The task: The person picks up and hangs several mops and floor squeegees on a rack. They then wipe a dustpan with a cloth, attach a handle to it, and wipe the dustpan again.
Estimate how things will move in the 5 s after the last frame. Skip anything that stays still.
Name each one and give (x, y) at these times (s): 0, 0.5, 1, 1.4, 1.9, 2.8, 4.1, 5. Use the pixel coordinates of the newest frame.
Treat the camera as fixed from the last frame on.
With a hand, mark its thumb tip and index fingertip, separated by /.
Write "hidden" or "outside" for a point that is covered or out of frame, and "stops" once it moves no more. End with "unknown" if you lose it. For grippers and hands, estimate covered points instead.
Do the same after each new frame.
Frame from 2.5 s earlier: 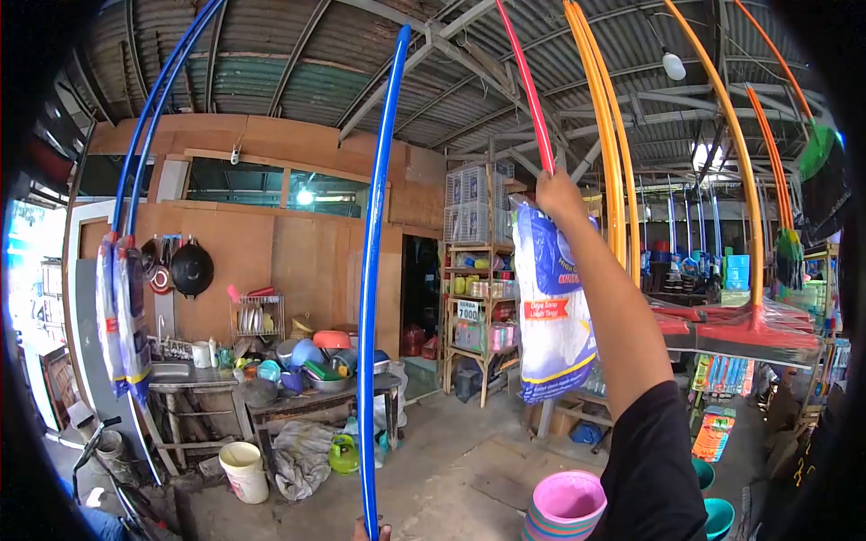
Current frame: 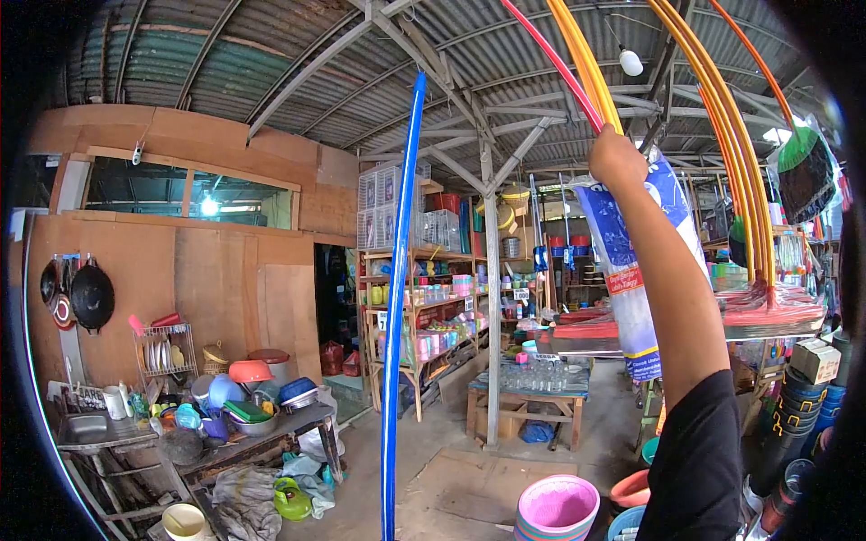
red-handled mop in plastic wrapper: hidden hidden (656, 326) (603, 318) (466, 352) (503, 329) (441, 330) (368, 316)
blue-handled mop in plastic wrapper: hidden hidden (413, 358) (414, 362) (399, 431) (533, 363) (542, 328) (560, 247)

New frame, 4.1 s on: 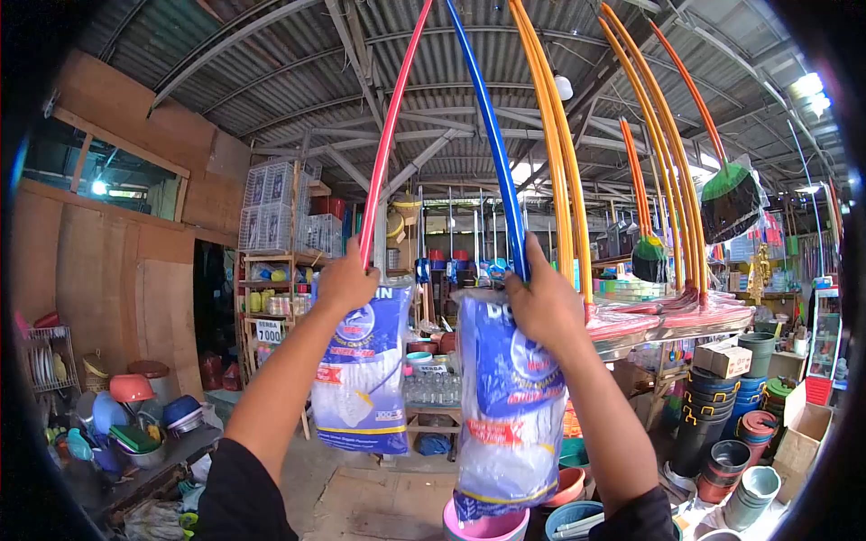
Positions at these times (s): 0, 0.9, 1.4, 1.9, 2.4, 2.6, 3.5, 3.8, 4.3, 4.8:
red-handled mop in plastic wrapper: (363, 345) (268, 328) (276, 328) (290, 332) (292, 336) stops
blue-handled mop in plastic wrapper: (511, 338) (507, 250) (531, 240) hidden hidden hidden (551, 225) (547, 219) (545, 218) (555, 219)
left hand: (373, 271)/(351, 238) (284, 251)/(288, 232) (292, 258)/(292, 238) (304, 261)/(303, 241) (307, 261)/(304, 239) (305, 261)/(303, 240) (308, 263)/(307, 240) (309, 263)/(310, 240) (309, 263)/(311, 241) (314, 264)/(318, 243)
right hand: (516, 279)/(536, 235) (499, 165)/(506, 148) (510, 156)/(515, 142) unknown

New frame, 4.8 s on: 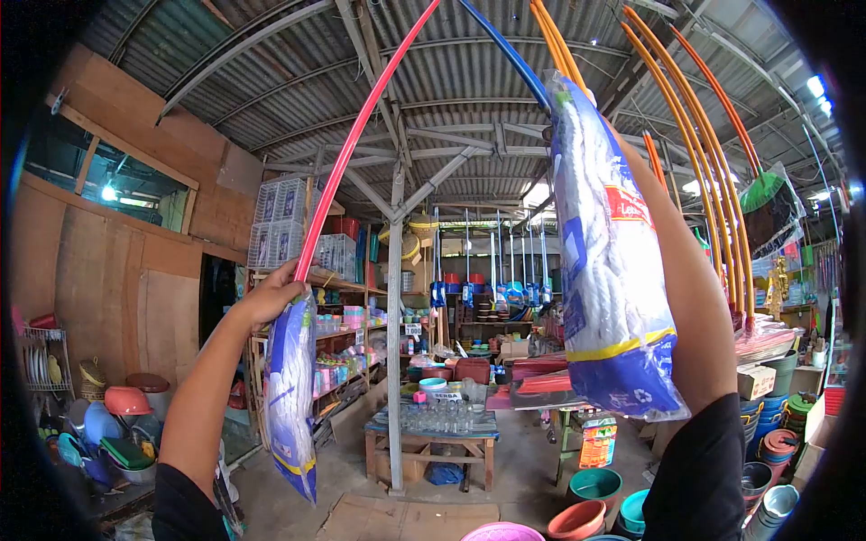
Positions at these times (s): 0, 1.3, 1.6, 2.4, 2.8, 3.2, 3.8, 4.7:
red-handled mop in plastic wrapper: (291, 372) (294, 371) (306, 370) (429, 393) (434, 397) (456, 374) (456, 374) hidden
blue-handled mop in plastic wrapper: (608, 237) (676, 278) (692, 321) (472, 396) (459, 435) hidden hidden hidden
left hand: (309, 289)/(317, 264) (317, 294)/(323, 268) (328, 295)/(327, 270) (391, 299)/(383, 281) (394, 360)/(380, 316) outside unknown
right hand: (557, 112)/(543, 121) (626, 160)/(608, 164) (633, 192)/(616, 197) (465, 316)/(475, 291) (473, 374)/(476, 346) unknown

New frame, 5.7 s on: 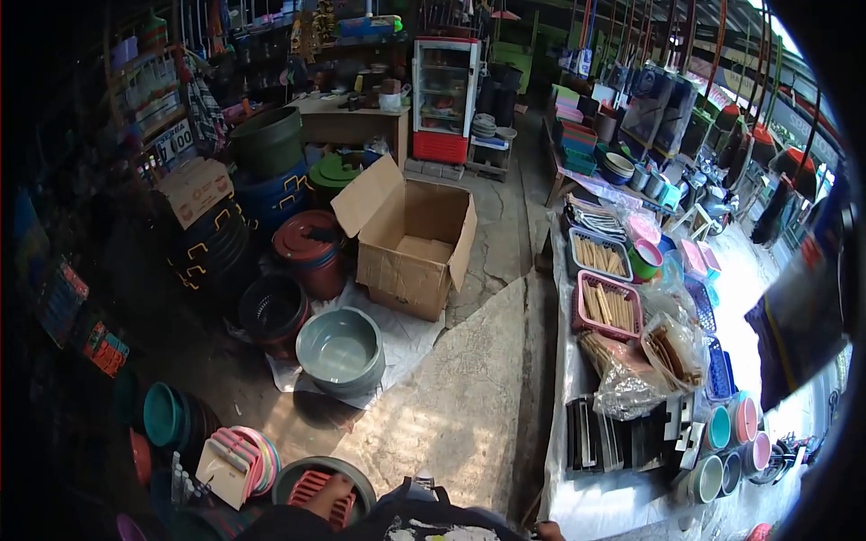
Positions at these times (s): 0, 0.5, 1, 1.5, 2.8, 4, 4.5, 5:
dark blue cloth: hidden hidden hidden (369, 157) (369, 157) (371, 142) (459, 134) (511, 148)
left hand: (351, 483)/(348, 483) (428, 353)/(421, 352) (443, 302)/(443, 303) (466, 215)/(463, 217) (438, 167)/(436, 171) (428, 142)/(427, 146) (468, 138)/(467, 149) (514, 144)/(516, 152)
right hand: (532, 524)/(530, 530) (551, 401)/(549, 406) (558, 266)/(558, 270) (561, 242)/(562, 248) (447, 139)/(444, 141) (373, 142)/(369, 142) (457, 126)/(456, 132) (505, 143)/(508, 153)

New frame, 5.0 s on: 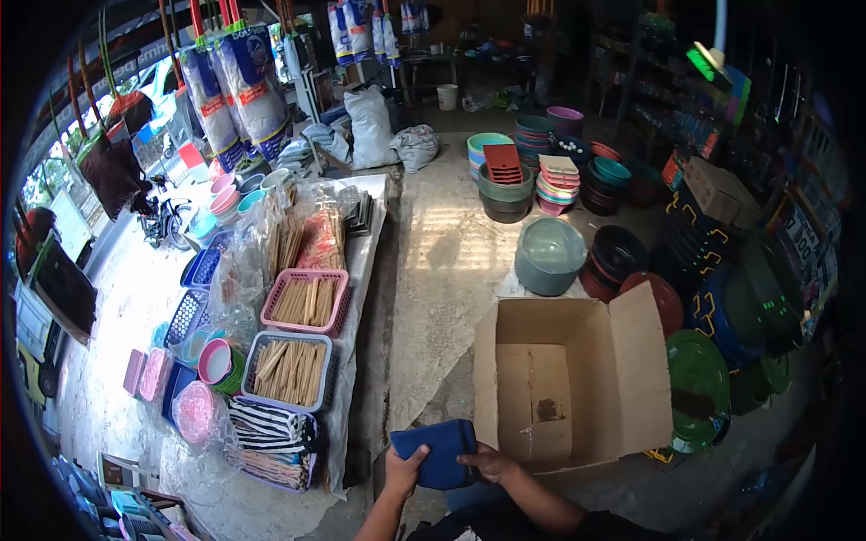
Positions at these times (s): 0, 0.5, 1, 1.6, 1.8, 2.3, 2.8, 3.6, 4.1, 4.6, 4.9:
dark blue cloth: (436, 453) (401, 327) (476, 280) (524, 269) (534, 221) (531, 164) (509, 172) (512, 150) (525, 121) (536, 87) (532, 89)
red-brown plastic dustpan: (502, 161) (502, 161) (502, 161) (502, 161) (502, 161) (502, 161) (499, 159) (502, 148) (513, 121) (535, 106) (544, 102)
left hand: (429, 447)/(422, 438) (371, 329)/(364, 329) (375, 287)/(374, 292) (440, 192)/(438, 194) (450, 193)/(446, 195) (475, 161)/(470, 164) (493, 157)/(487, 159) (491, 150)/(486, 150) (508, 119)/(507, 124) (519, 98)/(521, 103) (527, 91)/(527, 94)
right hand: (456, 459)/(444, 446) (407, 328)/(404, 328) (476, 279)/(481, 286) (525, 272)/(529, 273) (537, 220)/(538, 225) (530, 162)/(529, 169) (514, 171)/(516, 174) (518, 149)/(522, 151) (530, 120)/(531, 122) (540, 94)/(534, 86) (535, 96)/(528, 86)

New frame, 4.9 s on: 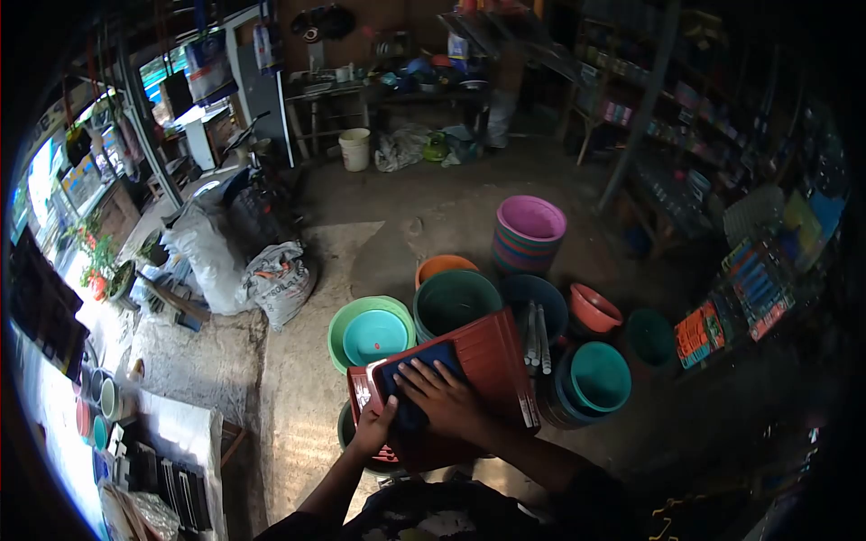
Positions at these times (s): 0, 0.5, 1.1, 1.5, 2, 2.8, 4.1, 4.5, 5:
dark blue cloth: (417, 379) (495, 341) (479, 381) (413, 398) (402, 383) (545, 326) (468, 404) (499, 379) (479, 376)
red-brown plastic dustpan: (460, 390) (437, 388) (414, 342) (441, 333) (465, 372) (438, 398) (397, 385) (413, 370) (423, 416)
left hand: (393, 399)/(400, 388) (389, 388)/(391, 387) (350, 353)/(365, 353) (359, 359)/(386, 361) (387, 396)/(389, 379) (379, 424)/(384, 415) (340, 393)/(351, 393) (373, 436)/(367, 402) (367, 450)/(374, 432)
right hand: (421, 414)/(399, 380) (471, 371)/(486, 331) (464, 420)/(462, 379) (379, 428)/(397, 391) (385, 393)/(391, 374) (564, 328)/(553, 310) (469, 446)/(451, 418) (503, 409)/(490, 391) (485, 394)/(473, 370)

